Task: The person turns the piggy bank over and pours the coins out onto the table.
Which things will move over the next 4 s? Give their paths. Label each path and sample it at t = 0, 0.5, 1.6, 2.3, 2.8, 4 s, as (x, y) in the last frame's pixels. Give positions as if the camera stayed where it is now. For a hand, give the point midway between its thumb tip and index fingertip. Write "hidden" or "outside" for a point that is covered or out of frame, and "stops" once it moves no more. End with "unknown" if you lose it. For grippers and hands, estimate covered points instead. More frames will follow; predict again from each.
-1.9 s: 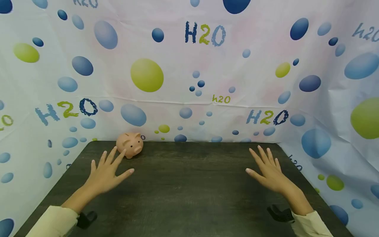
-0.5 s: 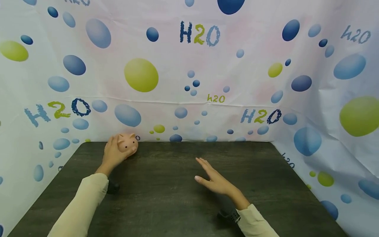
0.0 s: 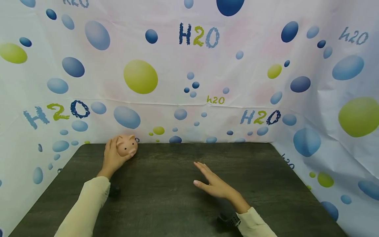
pink piggy bank: (125, 146) (128, 147) (152, 161) (170, 172) (183, 180) (189, 185)
left hand: (123, 145) (126, 145) (151, 160) (170, 172) (183, 180) (182, 185)

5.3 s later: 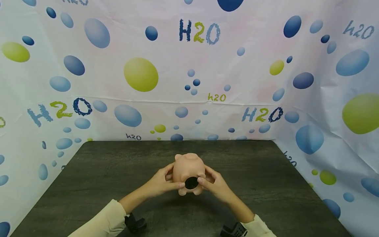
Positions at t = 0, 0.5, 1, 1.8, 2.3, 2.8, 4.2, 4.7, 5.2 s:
pink piggy bank: (189, 173) (188, 169) (188, 169) (184, 167) (183, 167) (184, 168) (187, 173) stops
round black plug: (191, 183) (190, 174) (191, 175) (188, 171) (188, 170) (191, 173) (193, 177) stops
right hand: (198, 172) (199, 170) (199, 170) (204, 167) (194, 171) (190, 172) (191, 179) stops

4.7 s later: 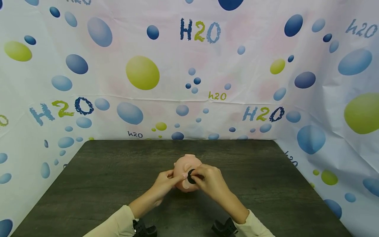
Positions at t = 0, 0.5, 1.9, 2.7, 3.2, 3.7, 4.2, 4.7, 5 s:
round black plug: (192, 176) (193, 175) (208, 168) (227, 183) (228, 186) stops
right hand: (191, 178) (191, 177) (205, 169) (225, 185) (226, 188) (225, 187) (222, 179) (210, 172) (203, 171)

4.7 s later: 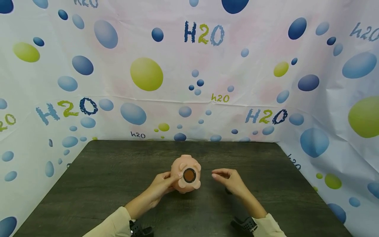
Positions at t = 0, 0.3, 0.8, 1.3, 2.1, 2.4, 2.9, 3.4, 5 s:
pink piggy bank: (186, 174) (187, 173) (190, 175) (191, 176) (194, 182) (196, 178) (194, 176) (193, 174) (190, 178)
right hand: (212, 174) (206, 172) (199, 176) (199, 178) (203, 174) (204, 173) (199, 173) (199, 174) (197, 177)

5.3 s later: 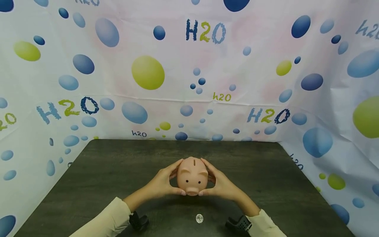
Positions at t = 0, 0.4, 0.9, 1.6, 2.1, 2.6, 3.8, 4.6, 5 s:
pink piggy bank: (192, 176) (193, 175) (193, 177) (192, 172) (193, 175) (195, 184) (192, 184) (191, 189) (191, 181)
left hand: (184, 175) (184, 175) (184, 175) (186, 168) (184, 173) (187, 182) (184, 176) (183, 185) (183, 179)
right hand: (200, 175) (200, 173) (200, 172) (200, 167) (202, 172) (203, 182) (199, 178) (200, 185) (200, 179)

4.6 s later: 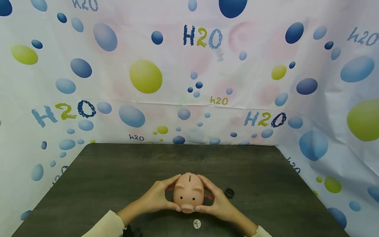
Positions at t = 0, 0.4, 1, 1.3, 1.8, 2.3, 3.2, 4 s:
pink piggy bank: (189, 192) (189, 184) (191, 184) (190, 188) (194, 157) (190, 184) (192, 175) (191, 174)
left hand: (181, 187) (181, 181) (183, 176) (183, 180) (185, 154) (181, 180) (183, 172) (184, 170)
right hand: (197, 187) (198, 181) (199, 180) (199, 181) (202, 156) (199, 182) (201, 172) (199, 169)

